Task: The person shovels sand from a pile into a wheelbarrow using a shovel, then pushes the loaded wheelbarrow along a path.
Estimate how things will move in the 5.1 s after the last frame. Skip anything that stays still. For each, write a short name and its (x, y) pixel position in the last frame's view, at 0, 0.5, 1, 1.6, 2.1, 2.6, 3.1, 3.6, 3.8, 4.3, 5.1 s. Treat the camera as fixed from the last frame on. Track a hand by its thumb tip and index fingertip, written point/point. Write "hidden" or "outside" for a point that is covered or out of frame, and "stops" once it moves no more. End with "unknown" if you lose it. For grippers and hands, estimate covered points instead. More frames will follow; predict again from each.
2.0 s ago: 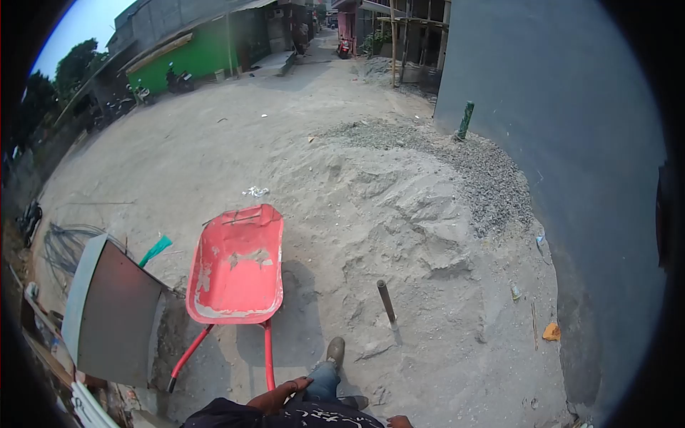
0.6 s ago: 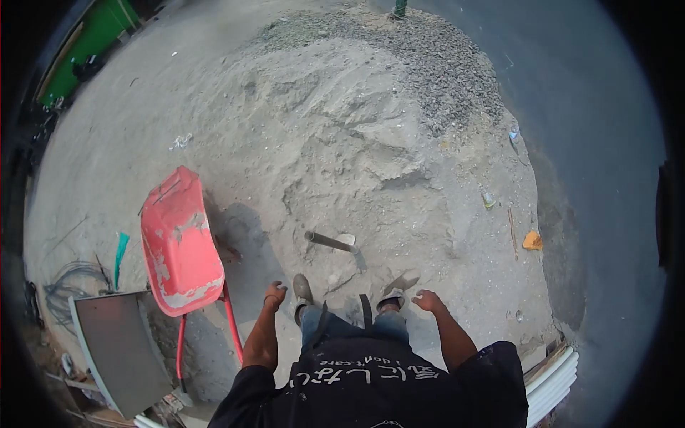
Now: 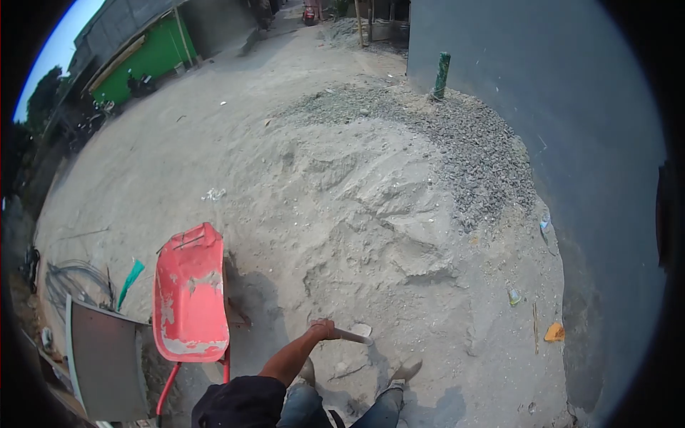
hoe with a wooden handle: (351, 336) (365, 343) (342, 360) (358, 363) (414, 348) (444, 325) (378, 379) (369, 345) (303, 312) (236, 322) (393, 278)
left hand: (335, 333)/(327, 324) (359, 362)/(357, 360) (288, 391)/(292, 384) (256, 411)/(255, 399) (316, 417)/(316, 404) (373, 387)/(369, 381) (369, 405)/(365, 409) (273, 394)/(278, 382) (203, 410)/(201, 384) (222, 405)/(212, 396) (335, 363)/(332, 357)
right hand: (397, 416)/(400, 414) (455, 390)/(453, 388) (355, 385)/(351, 388) (328, 374)/(332, 375) (390, 370)/(393, 371) (417, 330)/(418, 331) (367, 372)/(368, 374) (328, 351)/(330, 351) (243, 335)/(246, 335) (189, 345)/(192, 344) (339, 296)/(342, 296)

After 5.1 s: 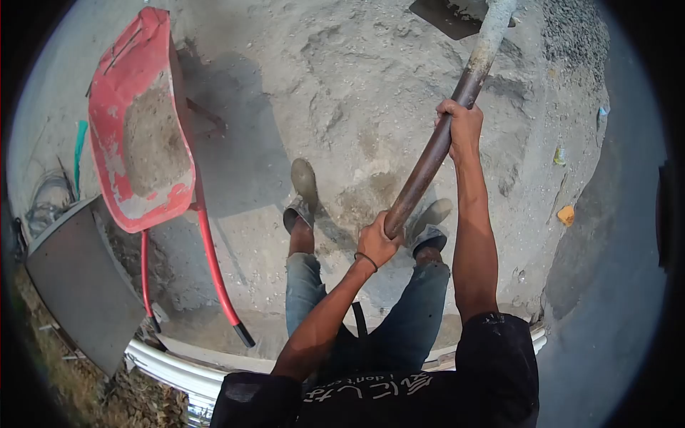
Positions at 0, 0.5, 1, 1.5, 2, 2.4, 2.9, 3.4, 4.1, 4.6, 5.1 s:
hoe with a wooden handle: (462, 100) (416, 198) (158, 277) (115, 199) (287, 1) (519, 130) (398, 242) (280, 255) (42, 210) (400, 148) (402, 221)
left hand: (398, 238)/(390, 223) (418, 271)/(398, 258) outside/(159, 415) (194, 333)/(179, 320) (268, 309)/(247, 284) (415, 252)/(408, 235) (404, 306)/(394, 310) (228, 397)/(189, 341) (191, 319)/(175, 302) (372, 269)/(366, 263) (419, 310)/(385, 284)
right hand: (439, 112)/(442, 113) (406, 203)/(406, 206) (262, 184)/(269, 188) (130, 227)/(132, 227) (185, 120)/(202, 114) (495, 143)/(497, 144) (390, 239)/(387, 245) (318, 201)/(320, 202) (52, 263)/(55, 256) (382, 165)/(384, 166) (400, 217)/(400, 219)

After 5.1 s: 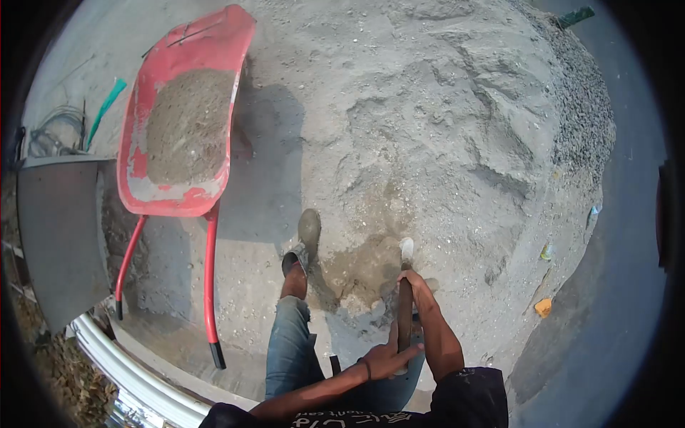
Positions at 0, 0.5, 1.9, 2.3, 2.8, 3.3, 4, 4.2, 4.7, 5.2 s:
hoe with a wooden handle: (406, 277) (172, 254) outside (490, 323) (525, 323) (512, 310) (200, 160) (418, 215) (530, 405) (495, 290)
left hand: (419, 348)/(386, 327) outside/(147, 377) (514, 395)/(519, 392) (475, 331)/(474, 321) (537, 339)/(535, 328) outside (188, 320)/(175, 304) (275, 341)/(267, 326) (495, 360)/(499, 357) (485, 274)/(485, 271)
right hand: (398, 276)/(398, 279) (216, 216)/(223, 214) outside (487, 320)/(485, 320) (509, 319)/(508, 320) (496, 249)/(497, 254) (174, 183)/(178, 182) (386, 217)/(388, 217) (527, 398)/(526, 399) (490, 284)/(490, 284)

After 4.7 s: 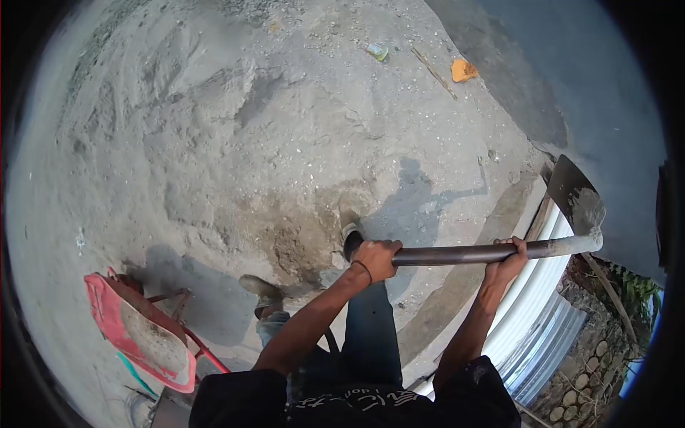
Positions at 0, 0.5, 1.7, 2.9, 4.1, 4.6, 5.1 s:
hoe with a wooden handle: (521, 250) (372, 155) (129, 403) (541, 174) (137, 362) (142, 388) (196, 289)
left hand: (390, 260)/(394, 252) (315, 186)/(314, 182) outside (403, 167)/(408, 158) outside/(143, 424) (214, 422)/(211, 421) (214, 369)/(209, 368)
right hand: (512, 240)/(511, 242) (368, 152)/(369, 152) (133, 394)/(133, 393) (534, 162)/(534, 166) (149, 310)/(150, 307) (148, 396)/(148, 395) (197, 286)/(197, 285)

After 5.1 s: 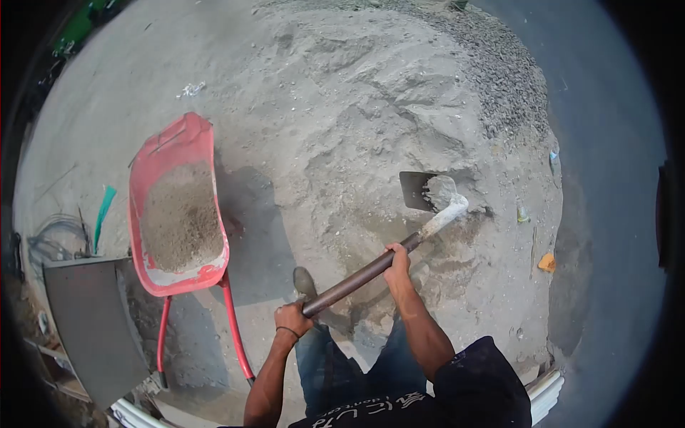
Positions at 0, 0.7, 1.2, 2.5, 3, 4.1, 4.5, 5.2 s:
hoe with a wooden handle: (406, 246) (547, 274) (521, 256) (146, 242) (405, 261) (496, 225) (472, 218) (156, 226)
left hand: (310, 313)/(304, 309) (498, 260)/(498, 258) (514, 259)/(511, 255) (181, 361)/(173, 357) (294, 303)/(293, 294) (493, 224)/(491, 220) (475, 203)/(473, 202) (154, 360)/(149, 351)
right hand: (395, 244)/(395, 244) (541, 269)/(541, 270) (515, 254)/(513, 255) (137, 268)/(140, 269) (396, 249)/(396, 253) (480, 223)/(479, 225) (458, 223)/(458, 226) (157, 223)/(161, 223)

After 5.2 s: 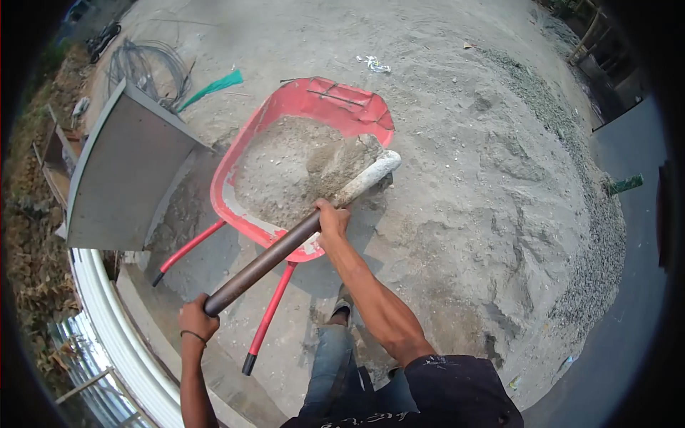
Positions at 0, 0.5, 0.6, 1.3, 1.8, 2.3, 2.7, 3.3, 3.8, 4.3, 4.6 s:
hoe with a wooden handle: (326, 212) (458, 287) (478, 325) (483, 427) (511, 366) (493, 362) (444, 259) (433, 238) (501, 424) (474, 385) (483, 391)
left hand: (213, 316)/(211, 303) (326, 314)/(328, 307) (388, 324)/(392, 319) (500, 385)/(501, 387) (526, 373)/(526, 372) (509, 365)/(510, 360) (330, 316)/(333, 303) (301, 307)/(299, 298) (468, 391)/(471, 388) (471, 374)/(471, 371) (491, 389)/(490, 387)
right hand: (325, 206)/(327, 210) (451, 277)/(451, 278) (470, 316)/(470, 318) (480, 427)/(476, 426) (499, 355)/(497, 354) (477, 346)/(476, 349) (434, 236)/(435, 237) (417, 242)/(421, 241) (498, 420)/(497, 420) (467, 387)/(466, 387) (471, 388)/(471, 390)

